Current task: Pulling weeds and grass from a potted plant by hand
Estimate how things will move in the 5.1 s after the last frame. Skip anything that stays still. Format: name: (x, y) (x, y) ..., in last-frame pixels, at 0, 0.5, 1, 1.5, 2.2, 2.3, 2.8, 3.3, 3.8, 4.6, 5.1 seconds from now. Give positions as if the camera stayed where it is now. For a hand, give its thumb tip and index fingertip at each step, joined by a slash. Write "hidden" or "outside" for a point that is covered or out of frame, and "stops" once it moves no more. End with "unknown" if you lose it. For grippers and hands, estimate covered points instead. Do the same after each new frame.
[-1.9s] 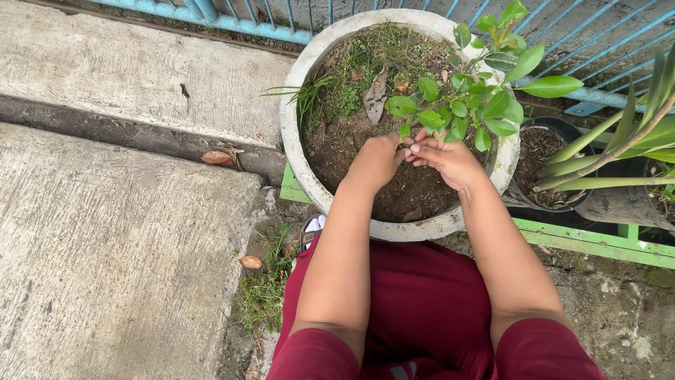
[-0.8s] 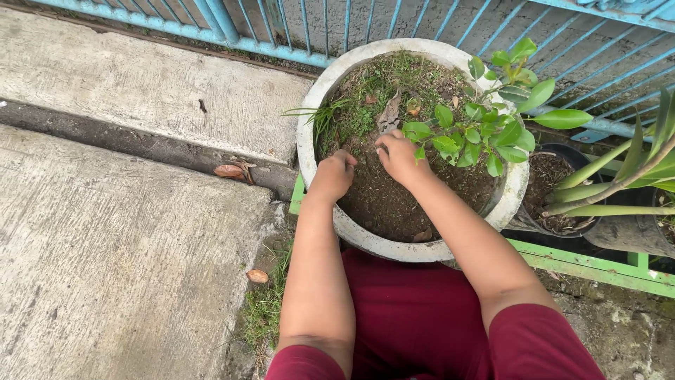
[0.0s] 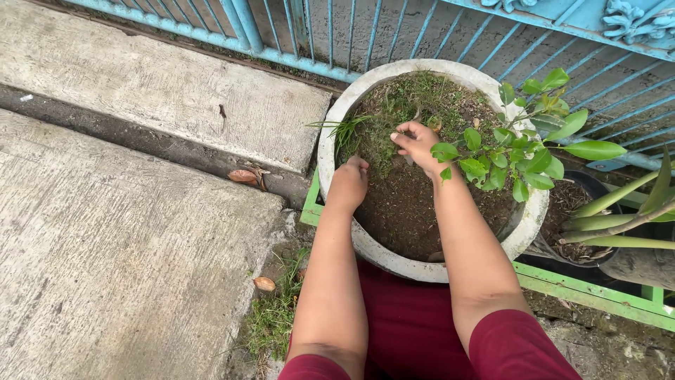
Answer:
bunch of green grass and weeds: (344, 129) (344, 129) (344, 129) (340, 131) (368, 134) (361, 139) (354, 148) (351, 153) (344, 149) (343, 152) (338, 150)
dry gray-brown leaf: (415, 120) (415, 120) (415, 120) (415, 120) (415, 120) (415, 120) (415, 120) (415, 120) (413, 124) (361, 159) (360, 166)
left hand: (359, 169)/(363, 167) (354, 155)/(358, 154) (358, 164)/(355, 168) (351, 170)/(347, 176) (344, 172)/(338, 175) (344, 175)/(339, 175) (358, 170)/(347, 160) (357, 156)/(344, 154) (353, 160)/(336, 154) (356, 156)/(347, 160) (349, 160)/(344, 168)
right hand: (392, 136)/(393, 131) (380, 153)/(376, 151) (378, 150)/(375, 149) (346, 137)/(342, 120) (371, 143)/(375, 150) (363, 155)/(368, 156) (361, 160)/(355, 154) (370, 165)/(365, 153) (405, 144)/(412, 130) (366, 164)/(364, 158) (396, 131)/(392, 121)

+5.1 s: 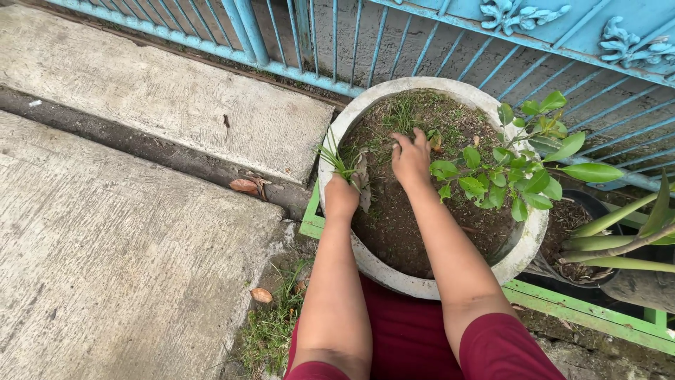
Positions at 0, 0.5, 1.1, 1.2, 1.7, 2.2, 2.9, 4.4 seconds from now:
dry gray-brown leaf: (362, 182) (361, 181) (372, 192) (374, 192) (367, 197) stops
left hand: (351, 175)/(346, 182) (353, 177)/(345, 183) (359, 171)/(352, 172) (366, 168)/(356, 171) (358, 172)/(351, 173) (355, 173)/(347, 175) (358, 174)/(348, 173) (350, 163)/(335, 163)
right hand: (399, 147)/(394, 138) (404, 147)/(402, 141) (375, 171)/(369, 154) (374, 171)/(367, 155) (394, 156)/(391, 151) (403, 152)/(405, 148) (394, 161)/(399, 151) (373, 204)/(371, 202)

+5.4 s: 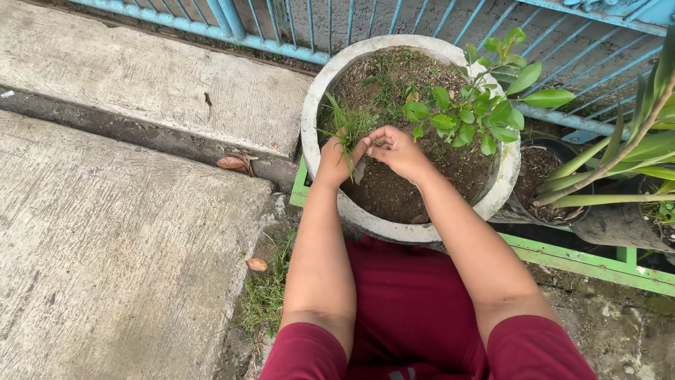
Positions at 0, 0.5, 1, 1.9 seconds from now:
bunch of green grass and weeds: (347, 128) (326, 123) (324, 127) (315, 133)
dry gray-brown leaf: (359, 170) (337, 169) hidden hidden
left hand: (371, 134)/(353, 122) (335, 129)/(321, 122) (332, 137)/(314, 129) (331, 135)/(309, 124)
right hand: (369, 149)/(369, 139) (352, 174)/(348, 167) (365, 148)/(364, 145) (368, 166)/(366, 156)

